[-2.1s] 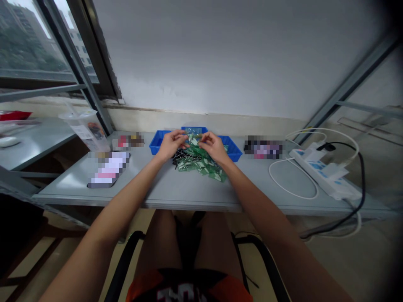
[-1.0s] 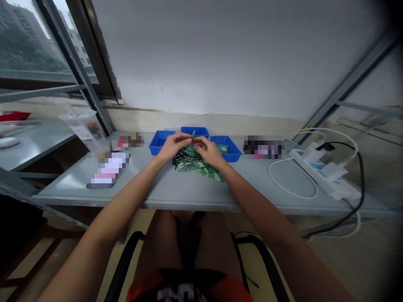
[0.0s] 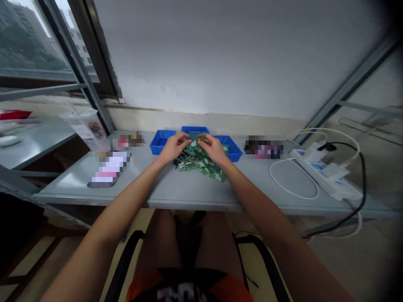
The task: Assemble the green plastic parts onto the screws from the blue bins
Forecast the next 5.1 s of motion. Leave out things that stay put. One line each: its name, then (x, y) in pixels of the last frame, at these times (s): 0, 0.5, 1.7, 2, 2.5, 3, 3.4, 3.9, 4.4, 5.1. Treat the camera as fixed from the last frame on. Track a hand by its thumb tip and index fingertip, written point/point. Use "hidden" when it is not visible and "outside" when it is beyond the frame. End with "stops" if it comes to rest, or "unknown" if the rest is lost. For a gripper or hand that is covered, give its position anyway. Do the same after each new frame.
small green plastic bag: (197, 138) (195, 138) (196, 139) (197, 139) (221, 143) hidden hidden hidden hidden hidden
left hand: (191, 141)/(190, 139) (191, 142)/(189, 142) (191, 142)/(190, 143) (192, 144)/(192, 141) (192, 156)/(193, 155) (190, 157)/(192, 154) (190, 155)/(191, 155) (189, 156)/(192, 156) (191, 155)/(191, 154) (188, 155)/(189, 157)
right hand: (197, 142)/(196, 139) (197, 142)/(196, 140) (201, 140)/(200, 139) (203, 139)/(202, 138) (221, 139)/(221, 136) (208, 144)/(206, 141) (208, 142)/(205, 140) (203, 145)/(200, 144) (200, 150)/(197, 149) (200, 151)/(197, 149)

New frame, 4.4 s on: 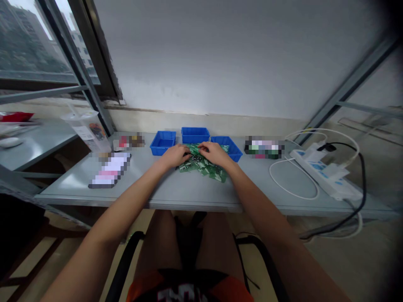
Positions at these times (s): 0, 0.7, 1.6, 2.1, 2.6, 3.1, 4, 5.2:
left hand: (191, 156)/(191, 155) (189, 156)/(189, 158) (189, 151)/(191, 151) (192, 144)/(195, 141) (192, 143)/(190, 142) (193, 143)/(191, 144) (191, 139)/(190, 140) (196, 145)/(190, 151)

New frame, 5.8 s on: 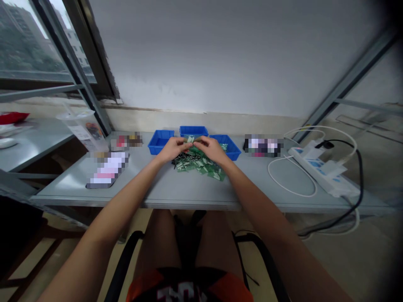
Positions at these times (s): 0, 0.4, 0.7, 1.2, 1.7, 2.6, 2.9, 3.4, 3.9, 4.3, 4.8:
left hand: (192, 144)/(190, 148) (193, 143)/(191, 148) (192, 144)/(192, 147) (192, 143)/(192, 146) (195, 148)/(199, 140) (191, 142)/(190, 147) (192, 144)/(192, 148) (191, 143)/(193, 142) (189, 143)/(190, 134) stops
right hand: (195, 143)/(194, 145) (196, 142)/(196, 144) (196, 142)/(196, 144) (197, 140)/(198, 141) (193, 143)/(194, 140) (196, 140)/(199, 137) (195, 140)/(202, 137) (195, 141)/(194, 143) (196, 142)/(195, 142) (196, 142)/(196, 131) (194, 145)/(194, 132)

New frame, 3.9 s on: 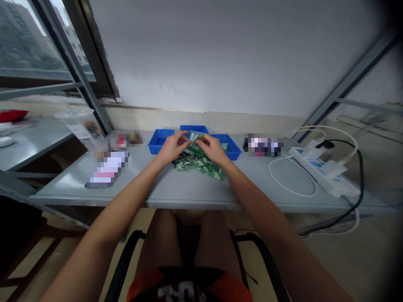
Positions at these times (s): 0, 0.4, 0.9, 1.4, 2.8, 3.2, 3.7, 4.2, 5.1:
left hand: (190, 143)/(191, 134) (191, 143)/(191, 135) (191, 142)/(189, 135) (191, 141)/(190, 136) (190, 140)/(191, 140) (190, 141)/(190, 139) (189, 140)/(190, 140) (193, 142)/(192, 139) (193, 141)/(190, 144)
right hand: (197, 141)/(196, 142) (197, 142)/(197, 130) (194, 144)/(195, 131) stops

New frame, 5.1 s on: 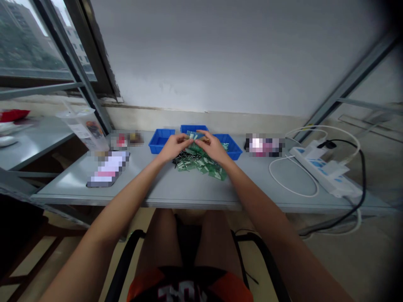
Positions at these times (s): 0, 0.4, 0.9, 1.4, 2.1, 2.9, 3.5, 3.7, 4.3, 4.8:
left hand: (194, 141)/(191, 144) (194, 142)/(192, 143) (193, 142)/(192, 144) (193, 145)/(193, 144) (193, 141)/(192, 145) (187, 136)/(192, 135) (191, 141)/(188, 129) (191, 139)/(190, 139) (190, 137)/(187, 144) (188, 135)/(185, 143)
right hand: (196, 141)/(195, 133) (196, 141)/(195, 143) (195, 143)/(195, 143) (196, 144)/(195, 144) (197, 142)/(198, 138) (197, 140)/(196, 136) stops

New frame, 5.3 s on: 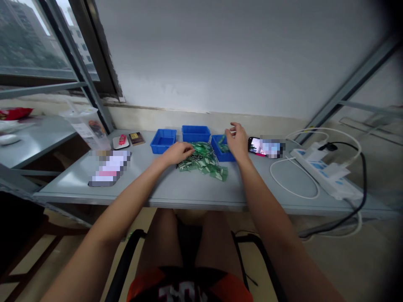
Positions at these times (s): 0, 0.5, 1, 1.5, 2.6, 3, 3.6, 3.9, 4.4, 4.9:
small green plastic bag: hidden hidden (194, 147) (197, 140) (196, 143) (196, 142) (195, 139) (199, 137) stops
left hand: (193, 151)/(193, 155) (191, 156)/(193, 154) (189, 145)/(190, 146) (193, 143)/(192, 139) (194, 146)/(195, 140) (193, 145)/(194, 135) (196, 143)/(194, 143) stops
right hand: (228, 129)/(229, 124) (200, 152)/(200, 147) (199, 149)/(197, 145) (200, 142)/(201, 145) (198, 146)/(197, 140) (201, 141)/(198, 135) (194, 149)/(195, 143) (199, 143)/(200, 146) (199, 142)/(199, 139) (199, 143)/(199, 138)

